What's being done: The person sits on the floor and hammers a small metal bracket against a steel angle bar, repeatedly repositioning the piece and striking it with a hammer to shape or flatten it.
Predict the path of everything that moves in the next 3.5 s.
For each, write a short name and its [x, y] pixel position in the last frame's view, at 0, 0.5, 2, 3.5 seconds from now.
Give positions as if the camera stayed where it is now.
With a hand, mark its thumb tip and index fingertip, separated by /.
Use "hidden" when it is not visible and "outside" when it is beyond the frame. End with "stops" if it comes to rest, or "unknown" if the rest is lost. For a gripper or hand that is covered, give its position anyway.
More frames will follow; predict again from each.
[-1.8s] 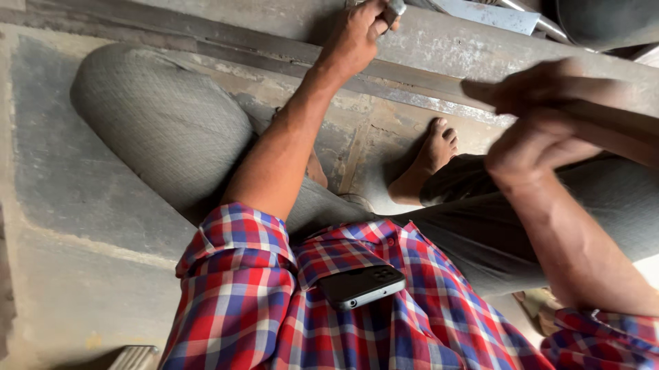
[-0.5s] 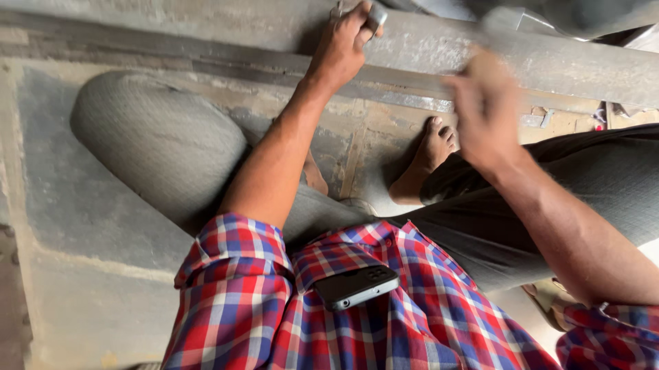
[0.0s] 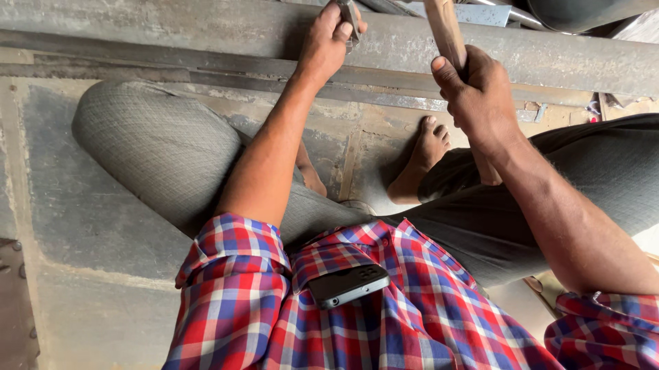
wooden-handled hammer: [451, 46] [544, 46] [420, 56] [413, 63]
left hand: [347, 24]/[355, 17] [354, 27]/[362, 26] [356, 28]/[363, 18] [340, 12]/[347, 4]
right hand: [434, 60]/[442, 79] [492, 67]/[480, 63] [412, 75]/[423, 79] [399, 78]/[412, 94]

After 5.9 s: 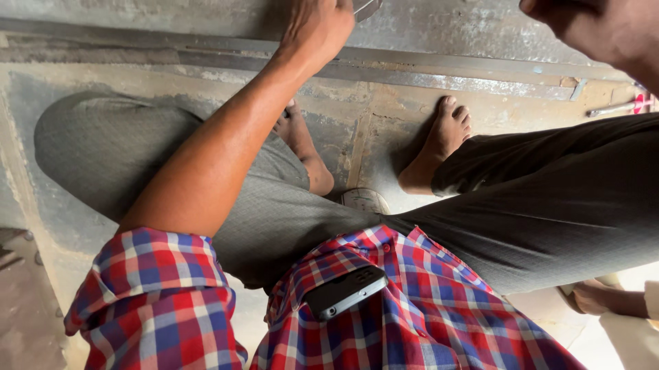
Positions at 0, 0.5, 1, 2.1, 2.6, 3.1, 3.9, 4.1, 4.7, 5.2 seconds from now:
wooden-handled hammer: hidden [516, 21] [506, 34] [470, 36] [472, 41] [473, 32] [442, 45] [451, 41] [444, 46] [462, 18]
right hand: [524, 6]/[528, 10] [511, 43]/[551, 21] [506, 48]/[532, 22] [442, 54]/[458, 71] [445, 52]/[460, 76] [454, 49]/[464, 70] [426, 66]/[449, 86] [430, 59]/[449, 79] [427, 66]/[447, 89] [441, 44]/[454, 58]

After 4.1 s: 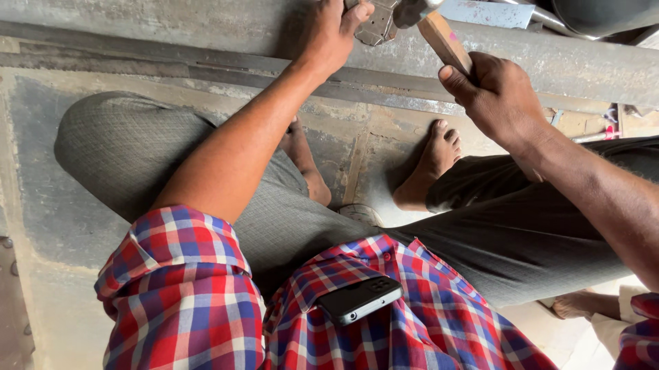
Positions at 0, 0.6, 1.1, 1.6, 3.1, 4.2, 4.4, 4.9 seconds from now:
wooden-handled hammer: [458, 60] [451, 65] [471, 37] [635, 63] [424, 57] [422, 58] [451, 50] [455, 50]
short steel chisel: [351, 5] outside outside [364, 1] hidden hidden outside [351, 1]
left hand: [366, 6]/[361, 1] [371, 8]/outside [371, 6]/outside [372, 11]/outside [364, 18]/[353, 2] [366, 19]/[354, 6] [364, 10]/[351, 0] [366, 10]/outside
right hand: [440, 74]/[455, 94] [436, 80]/[452, 104] [454, 58]/[462, 73] [559, 56]/[529, 48] [417, 76]/[443, 95] [417, 73]/[427, 77] [434, 69]/[441, 89] [439, 62]/[449, 90]

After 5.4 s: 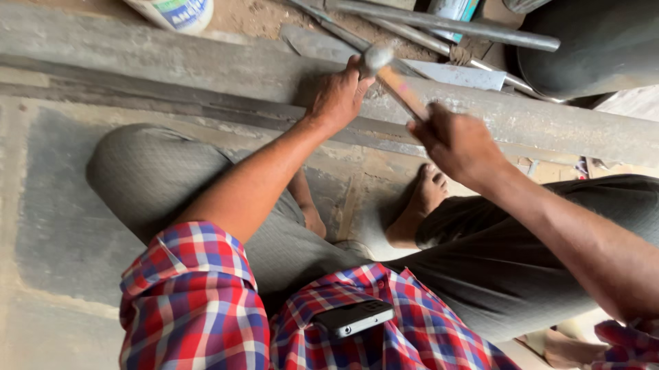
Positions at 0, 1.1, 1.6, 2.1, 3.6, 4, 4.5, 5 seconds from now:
wooden-handled hammer: [415, 107] [510, 89] [450, 98] [452, 104] [458, 100] [415, 113] [442, 121] [439, 119]
short steel chisel: hidden [367, 72] [356, 65] [355, 63] [356, 71] stops
small octagonal metal piece: [382, 84] [382, 84] [382, 84] [382, 84] [382, 84] [382, 84] [376, 94] [370, 91]
left hand: [370, 79]/[358, 61] [373, 78]/[366, 71] [369, 75]/[359, 68] [370, 74]/[360, 67] [367, 77]/[359, 72] [367, 85]/[360, 76] [365, 71]/[361, 76] [367, 75]/[362, 70]
right hand: [418, 123]/[434, 126] [488, 107]/[476, 109] [438, 114]/[442, 120] [437, 116]/[447, 133] [450, 114]/[451, 116] [419, 129]/[431, 133] [429, 129]/[445, 152] [426, 126]/[442, 148]

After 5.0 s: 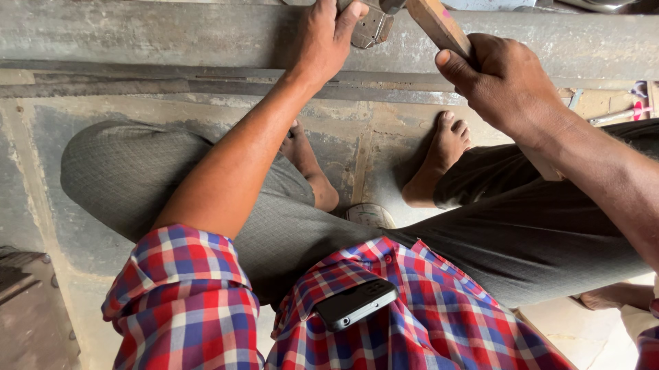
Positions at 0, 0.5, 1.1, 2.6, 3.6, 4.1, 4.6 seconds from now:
wooden-handled hammer: [457, 47] [467, 68] [432, 79] [421, 80] [440, 84] [466, 92] [458, 87]
short steel chisel: [345, 4] hidden hidden hidden [337, 2] [363, 27] hidden
left hand: [360, 3]/outside [423, 252]/[431, 251] [431, 342]/[423, 340] outside/[415, 358] outside [367, 45]/[353, 2] [342, 1]/[341, 10]
right hand: [439, 59]/[462, 86] [447, 59]/[444, 85] [408, 73]/[418, 95] [406, 87]/[417, 94] [418, 82]/[423, 100] [443, 80]/[445, 106] [436, 78]/[444, 103]

